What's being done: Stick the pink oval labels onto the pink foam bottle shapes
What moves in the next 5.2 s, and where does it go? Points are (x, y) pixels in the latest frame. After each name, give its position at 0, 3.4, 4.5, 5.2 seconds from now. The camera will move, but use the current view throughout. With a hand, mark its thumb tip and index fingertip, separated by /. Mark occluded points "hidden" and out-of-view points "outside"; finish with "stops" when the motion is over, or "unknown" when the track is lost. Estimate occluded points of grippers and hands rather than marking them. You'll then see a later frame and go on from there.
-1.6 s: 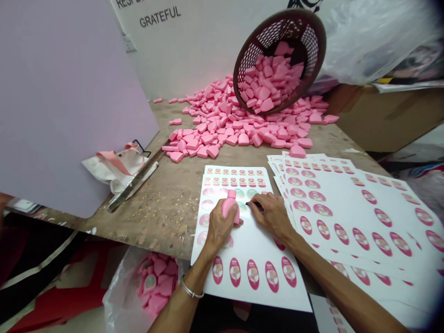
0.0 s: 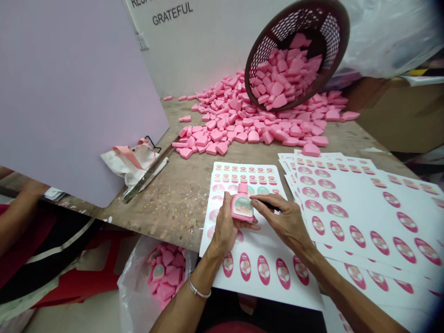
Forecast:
black tweezers: (268, 204) (251, 208) (254, 207) (264, 189)
bent metal rod: (151, 170) (168, 171) (174, 163) (174, 163)
left hand: (228, 192)/(249, 197) (166, 207)/(163, 201) unknown
right hand: (254, 202)/(250, 199) (247, 210)/(245, 207) (251, 208)/(250, 199) (264, 188)/(263, 191)

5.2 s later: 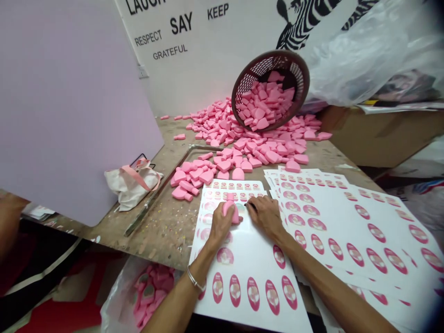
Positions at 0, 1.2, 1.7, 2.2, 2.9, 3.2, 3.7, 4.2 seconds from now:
pink foam bottle: (231, 211) (232, 217) (235, 216) (234, 216) (238, 219) (223, 247) hidden hidden
black tweezers: (250, 205) (254, 212) (257, 215) (257, 215) (254, 216) (248, 211) (259, 224) (272, 209)
green oval label: hidden (238, 217) (237, 219) (237, 219) (240, 223) (224, 246) hidden hidden
left hand: (237, 203)/(234, 206) (219, 203)/(239, 212) (221, 203)/(243, 209) (238, 210)/(241, 210) (219, 207)/(244, 212) (227, 242)/(230, 240) (174, 211)/(180, 200) (217, 203)/(214, 203)
right hand: (249, 204)/(249, 207) (246, 210)/(244, 209) (245, 213)/(243, 210) (246, 212)/(247, 206) (236, 224)/(243, 204) (231, 219)/(239, 205) (247, 223)/(248, 221) (268, 209)/(269, 211)

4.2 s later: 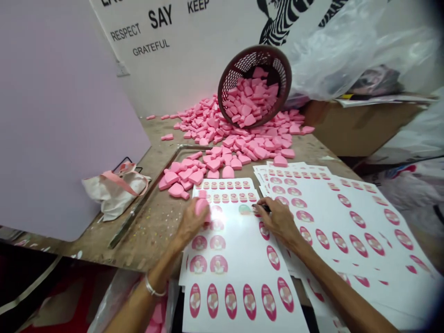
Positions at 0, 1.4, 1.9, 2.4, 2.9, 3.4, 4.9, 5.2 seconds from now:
pink foam bottle: (203, 207) (234, 212) (231, 214) (230, 217) (230, 218) (227, 222) hidden hidden
pink foam bottle: hidden hidden hidden hidden hidden hidden (192, 215) (209, 213)
black tweezers: (262, 206) (253, 207) (261, 208) (253, 217) (253, 216) (243, 216) (269, 232) (268, 232)
partly used sticker sheet: (237, 252) (237, 252) (237, 252) (237, 252) (237, 252) (237, 252) (235, 265) (240, 263)
green oval label: (245, 210) hidden (243, 209) (233, 219) (232, 220) (229, 223) hidden hidden
left hand: (206, 204)/(205, 204) (240, 204)/(240, 207) (218, 199)/(238, 206) (213, 202)/(237, 207) (215, 202)/(238, 207) (222, 212)/(230, 219) (196, 217)/(193, 216) (211, 218)/(207, 212)
right hand: (258, 207)/(259, 208) (248, 207)/(254, 206) (250, 206)/(249, 206) (239, 216)/(236, 212) (238, 215)/(238, 210) (227, 227)/(235, 203) (264, 229)/(269, 229) (269, 233)/(270, 233)

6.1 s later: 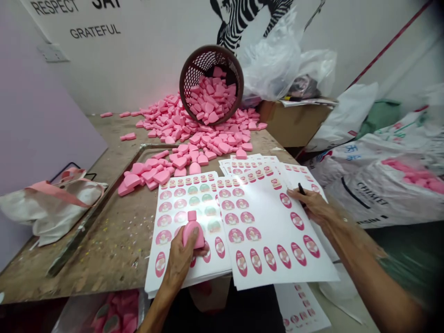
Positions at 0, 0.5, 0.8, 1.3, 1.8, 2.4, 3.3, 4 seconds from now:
pink foam bottle: (193, 231) (199, 235) (176, 238) (176, 238) (195, 244) (180, 228) (202, 233) (202, 233)
black tweezers: (301, 190) (265, 172) (224, 191) (218, 197) (300, 177) (296, 182) (227, 223) (233, 224)
partly used sticker sheet: (271, 227) (237, 212) (202, 244) (200, 244) (276, 208) (275, 205) (264, 203) (264, 203)
sticker sheet with green and pink labels: (191, 225) hidden hidden hidden (201, 242) (193, 227) stops
green oval label: (214, 227) (214, 227) (214, 227) (214, 227) (214, 227) (214, 227) hidden (201, 233)
left hand: (199, 227)/(197, 232) (201, 230)/(204, 230) (180, 232)/(182, 231) (178, 233)/(180, 230) (198, 239)/(198, 240) (185, 227)/(186, 229) (207, 226)/(208, 230) (189, 225)/(206, 227)
right hand: (286, 193)/(291, 195) (250, 180)/(246, 183) (215, 196)/(222, 193) (210, 205)/(217, 203) (284, 178)/(287, 174) (285, 181)/(286, 184) (221, 223)/(223, 224) (222, 223)/(222, 217)

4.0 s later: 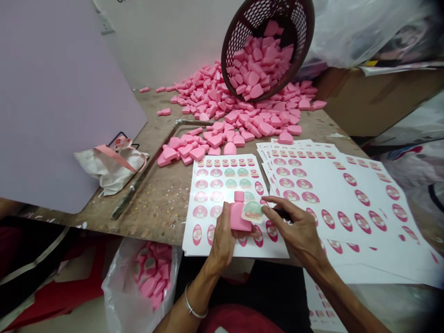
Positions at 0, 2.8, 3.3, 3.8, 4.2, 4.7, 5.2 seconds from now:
black tweezers: (278, 211) (257, 222) (263, 221) (263, 223) (260, 224) (258, 215) (254, 218)
green oval label: (253, 212) (239, 216) (238, 215) (237, 214) (236, 213) stops
right hand: (265, 207)/(265, 201) (252, 223)/(247, 210) (257, 219)/(256, 216) (252, 219)/(255, 220) (248, 220)/(255, 223) (244, 213)/(245, 211) (242, 215)/(243, 219)

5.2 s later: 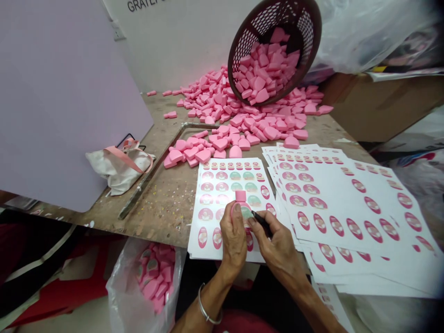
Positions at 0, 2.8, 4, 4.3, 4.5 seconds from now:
pink foam bottle: (242, 211) (248, 216) (250, 218) stops
black tweezers: (262, 222) (273, 221) (264, 235) (268, 231) (271, 229)
green oval label: (245, 214) (250, 222) (249, 227) stops
left hand: (239, 205)/(245, 212) (236, 213)/(235, 207) (240, 205)/(246, 214) (241, 207)/(249, 215) (241, 207)/(254, 215)
right hand: (250, 219)/(250, 223) (253, 216)/(258, 223) (256, 226)/(255, 232) (258, 227)/(259, 231) (260, 227)/(261, 230)

